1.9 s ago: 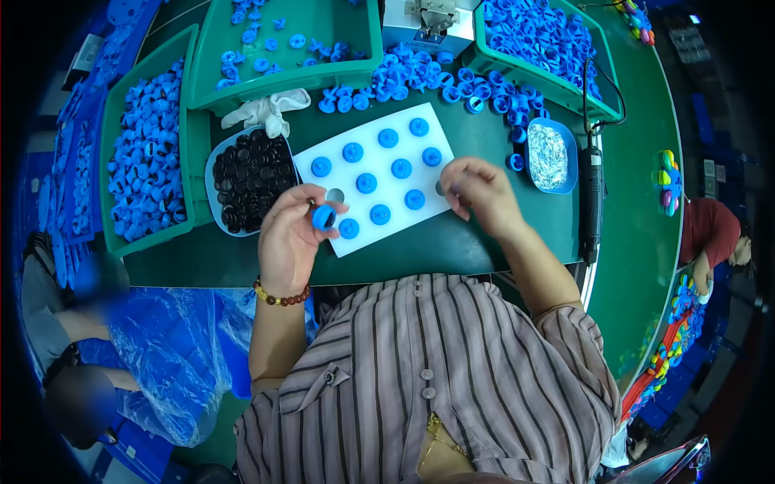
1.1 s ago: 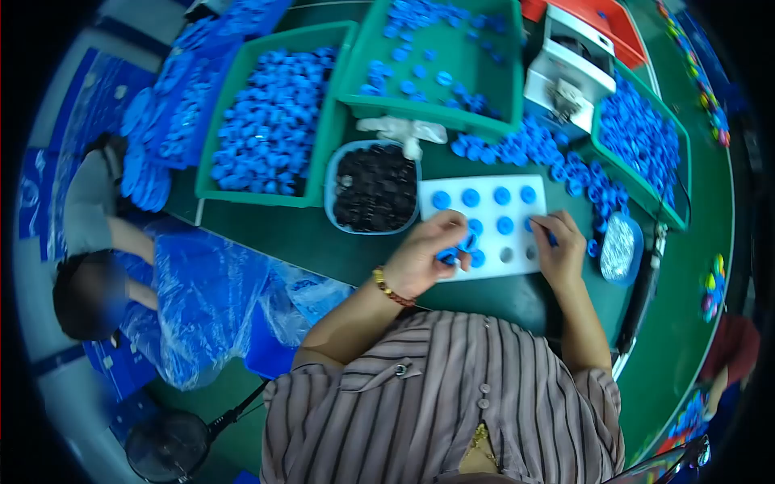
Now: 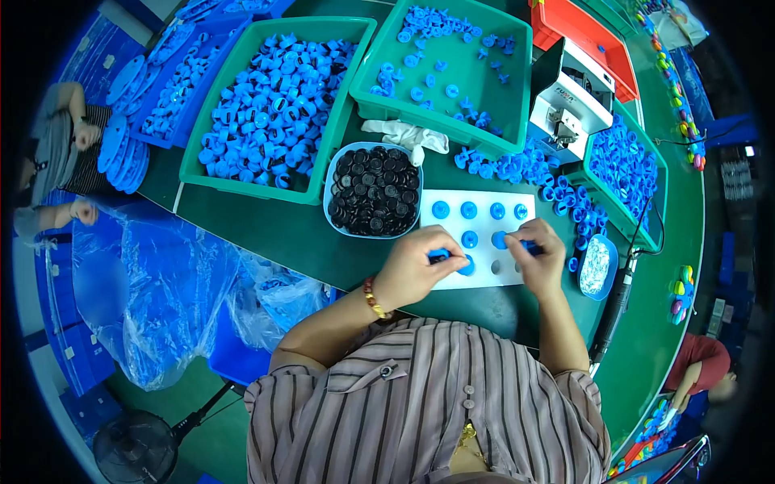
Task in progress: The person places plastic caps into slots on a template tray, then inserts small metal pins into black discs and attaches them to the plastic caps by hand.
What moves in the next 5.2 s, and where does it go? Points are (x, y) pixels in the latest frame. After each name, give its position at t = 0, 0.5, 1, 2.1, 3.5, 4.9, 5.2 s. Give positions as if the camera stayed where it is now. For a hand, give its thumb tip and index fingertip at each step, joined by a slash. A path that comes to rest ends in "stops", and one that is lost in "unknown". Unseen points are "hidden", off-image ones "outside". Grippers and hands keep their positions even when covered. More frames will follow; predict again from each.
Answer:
hollow blue cap: hidden hidden hidden hidden hidden (519, 194) (504, 212)
left hand: (462, 264)/(457, 260) (281, 128)/(262, 116) (444, 220)/(446, 205) (476, 209)/(474, 202) (534, 216)/(542, 202) (519, 202)/(519, 191) (496, 233)/(511, 201)
right hand: (507, 238)/(513, 236) (337, 27)/(341, 40) (500, 210)/(503, 199) (534, 208)/(534, 210) (563, 175)/(565, 162) (527, 221)/(529, 205) (513, 247)/(528, 212)

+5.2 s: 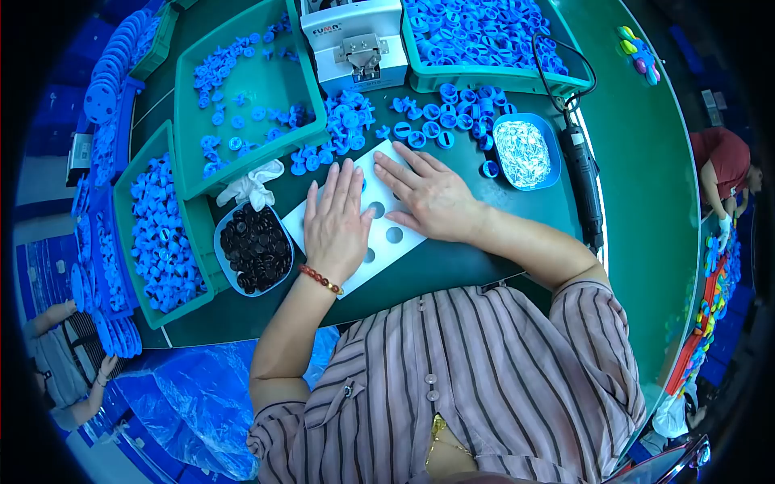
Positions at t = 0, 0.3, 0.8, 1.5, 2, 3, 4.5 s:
left hand: (369, 209)/(358, 170) (387, 145)/(386, 128) (399, 129)/(402, 119) (333, 222)/(329, 196) (328, 214)/(328, 196) (430, 142)/(429, 133) (430, 116)/(431, 117)
right hand: (391, 211)/(381, 168) (422, 149)/(419, 134) (417, 154)/(414, 142) (409, 237)/(397, 188) (430, 171)/(429, 150) (426, 230)/(424, 219) (430, 146)/(436, 131)

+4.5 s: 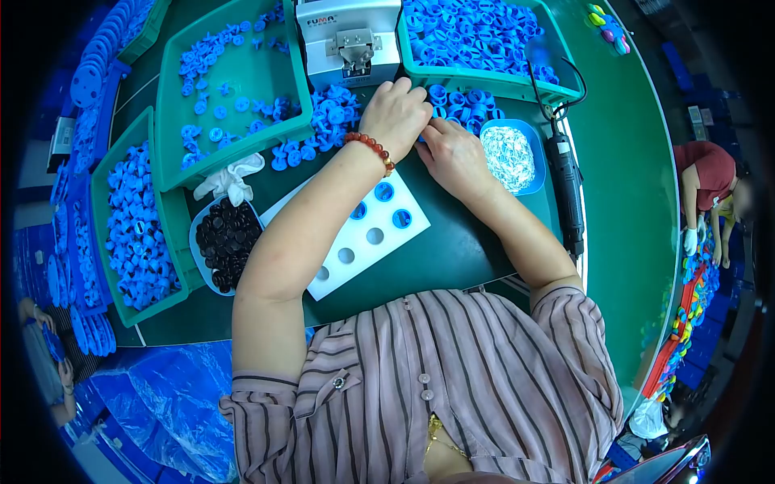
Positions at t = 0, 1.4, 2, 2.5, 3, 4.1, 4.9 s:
left hand: (418, 117)/(419, 117) (284, 226)/(280, 210) (316, 225)/(302, 193) (405, 126)/(402, 113) (426, 126)/(434, 110) (310, 256)/(305, 240) (360, 235)/(356, 201)
right hand: (416, 147)/(423, 132) (385, 245)/(377, 225) (479, 152)/(483, 131) (446, 150)/(448, 141) (442, 178)/(447, 172) (355, 241)/(349, 235) (428, 186)/(428, 159)

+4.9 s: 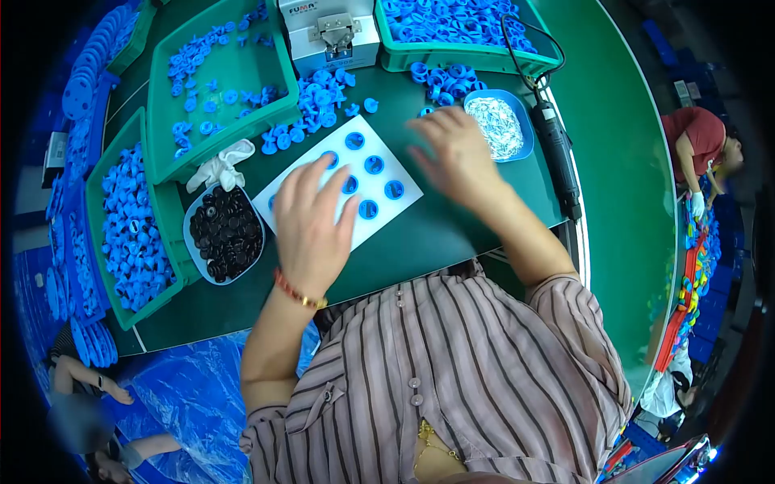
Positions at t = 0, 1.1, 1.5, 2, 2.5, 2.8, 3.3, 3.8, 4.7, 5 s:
white template tray: (337, 195) (337, 195) (334, 197) (373, 182) stops
hollow blue cap: (275, 203) (275, 203) (276, 202) (313, 178) (318, 175) (319, 177) (321, 177) (316, 180) stops
hollow blue cap: (308, 177) (308, 177) (300, 181) (341, 162) stops
hollow blue cap: (329, 160) (329, 160) (328, 159) (373, 146) stops
hollow blue cap: (354, 140) (354, 140) (353, 142) (403, 134) stops
hollow blue cap: (374, 165) (374, 165) (394, 162) (418, 160) stops
hollow blue cap: (394, 189) (394, 189) (411, 188) (432, 187) stops
hollow blue cap: (348, 184) (348, 184) (347, 184) (390, 174) stops
hollow blue cap: (368, 209) (368, 209) (367, 209) (404, 202) stops
hollow blue cap: hidden (317, 208) (319, 207) (358, 189) stops
hollow blue cap: hidden (294, 226) (294, 228) (328, 206) stops
hollow blue cap: hidden hidden (314, 252) (344, 233) stops
hollow blue cap: hidden hidden (338, 231) (372, 217) stops
left hand: (352, 201)/(345, 167) (328, 274)/(317, 247) (331, 273)/(301, 248) (359, 253)/(331, 220) (327, 220)/(314, 195) (311, 187)/(304, 166) (326, 178)/(310, 177) (320, 188)/(309, 182) (233, 230)/(227, 227) (228, 215)/(221, 212)
right hand: (415, 153)/(413, 126) (358, 260)/(333, 231) (371, 234)/(361, 174) (415, 200)/(429, 149) (431, 170)/(433, 141) (428, 164)/(428, 139) (463, 129)/(463, 113) (485, 131)/(486, 124) (488, 132)/(491, 127) (494, 137)/(499, 136)

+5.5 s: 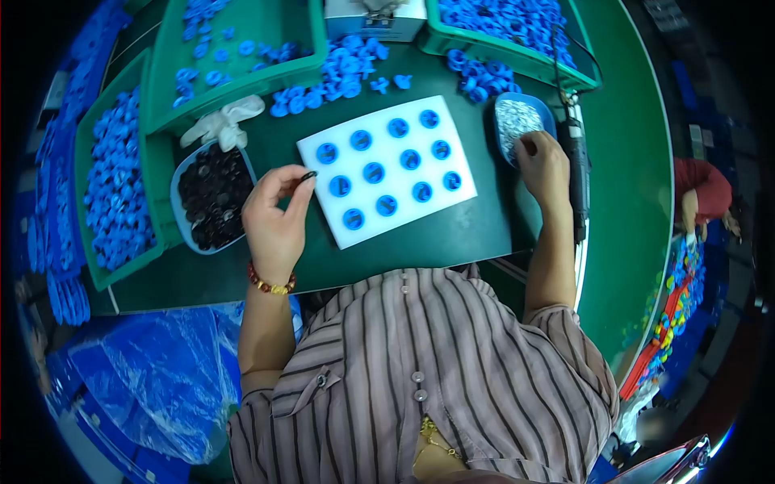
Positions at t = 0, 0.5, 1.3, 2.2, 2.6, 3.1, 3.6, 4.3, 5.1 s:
black disc: (308, 175) (361, 180) (393, 181) (379, 183) (371, 191) (361, 192) (348, 178) (332, 152) (326, 154)
small metal pin: hidden hidden (421, 188) (389, 190) (375, 191) (363, 193) (348, 178) (330, 152) hidden
left hand: (306, 181)/(303, 172) (361, 186)/(356, 176) (392, 188)/(391, 176) (377, 194)/(374, 178) (370, 202)/(373, 185) (359, 204)/(357, 184) (339, 195)/(331, 166) (278, 181)/(277, 168) (237, 177)/(229, 172)
right hand: (520, 142)/(526, 140) (521, 135)/(526, 132) (426, 188)/(433, 187) (388, 190)/(395, 186) (384, 192)/(384, 182) (375, 197)/(373, 186) (359, 183)/(357, 175) (341, 154)/(340, 148) (520, 122)/(524, 119)

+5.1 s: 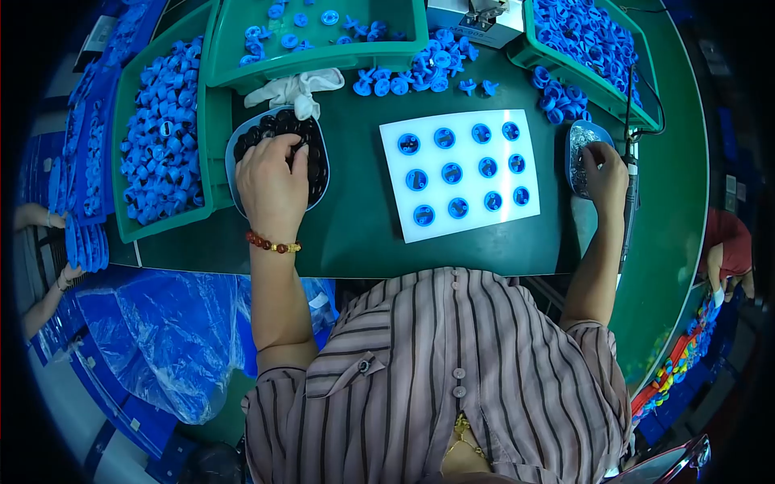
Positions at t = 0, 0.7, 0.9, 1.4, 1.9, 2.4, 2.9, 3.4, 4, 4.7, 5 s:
black disc: hidden hidden (308, 149) (469, 189) (465, 191) (453, 203) (437, 208) (442, 185) (421, 183) stops
small metal pin: hidden hidden hidden (479, 193) (468, 196) (454, 204) (439, 209) (444, 185) hidden hidden hidden
left hand: (306, 149)/(298, 142) (301, 149)/(291, 151) (313, 151)/(304, 152) (463, 195)/(461, 189) (454, 194)/(455, 187) (440, 209)/(440, 201) (431, 222)/(426, 197) (409, 192)/(409, 176) (387, 179)/(381, 175) (409, 192)/(405, 182) (407, 190)/(403, 178)
right hand: (587, 150)/(590, 148) (590, 170)/(594, 165) (591, 168)/(592, 164) (485, 201)/(491, 193) (472, 206)/(480, 202) (464, 210)/(471, 202) (448, 218)/(452, 210) (453, 193)/(456, 185) (434, 191)/(436, 185) stops

